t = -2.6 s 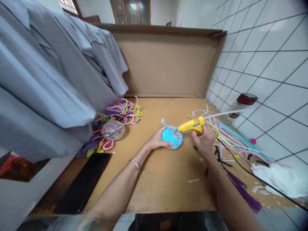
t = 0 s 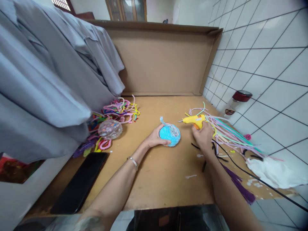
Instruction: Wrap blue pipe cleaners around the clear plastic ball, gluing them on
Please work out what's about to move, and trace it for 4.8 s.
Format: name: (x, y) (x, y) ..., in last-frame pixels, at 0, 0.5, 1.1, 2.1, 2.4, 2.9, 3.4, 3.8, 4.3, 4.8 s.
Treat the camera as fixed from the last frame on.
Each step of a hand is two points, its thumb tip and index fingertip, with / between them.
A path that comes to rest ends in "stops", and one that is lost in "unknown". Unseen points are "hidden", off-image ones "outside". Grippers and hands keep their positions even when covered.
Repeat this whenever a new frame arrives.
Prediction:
yellow hot glue gun: (195, 120) (193, 127) (198, 130) stops
right hand: (195, 126)/(198, 125) (189, 128)/(194, 122) (174, 125)/(174, 126) (173, 130)/(173, 131) stops

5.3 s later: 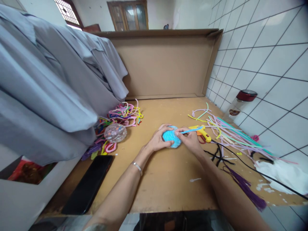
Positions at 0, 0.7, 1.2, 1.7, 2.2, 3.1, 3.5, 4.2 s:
plastic ball wrapped in blue pipe cleaner: (172, 137) (172, 135) (169, 132) (169, 133) (170, 131) stops
yellow hot glue gun: (201, 132) (201, 132) (201, 132) (201, 132) (196, 128) (200, 120) (201, 126) (202, 128)
right hand: (175, 133)/(175, 134) (185, 126)/(182, 121) (178, 125)/(173, 121) (177, 128)/(170, 127) (198, 127)/(200, 124) (205, 128)/(206, 121) (206, 131)/(207, 127) (181, 123)/(175, 122)

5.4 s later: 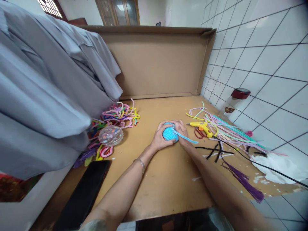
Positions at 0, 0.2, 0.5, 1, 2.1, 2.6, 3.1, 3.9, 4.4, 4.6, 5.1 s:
left hand: (174, 140)/(172, 126) (174, 139)/(171, 126) (172, 137)/(170, 124) (172, 138)/(170, 125) (173, 137)/(168, 121) (175, 138)/(172, 124) stops
right hand: (176, 124)/(169, 124) (176, 125)/(172, 122) (173, 129)/(172, 125) (173, 127)/(172, 129) (168, 130)/(169, 123) stops

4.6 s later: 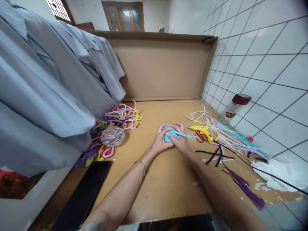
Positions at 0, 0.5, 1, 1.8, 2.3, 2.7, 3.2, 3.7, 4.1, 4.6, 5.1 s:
right hand: (168, 133)/(168, 127) (167, 134)/(170, 126) (167, 134)/(172, 124) (167, 134)/(169, 124) (167, 133)/(171, 124) (167, 133)/(170, 127) (167, 134)/(170, 125) (176, 127)/(175, 130) (174, 128)/(173, 131) (180, 130)/(175, 127) (177, 126)/(172, 128)

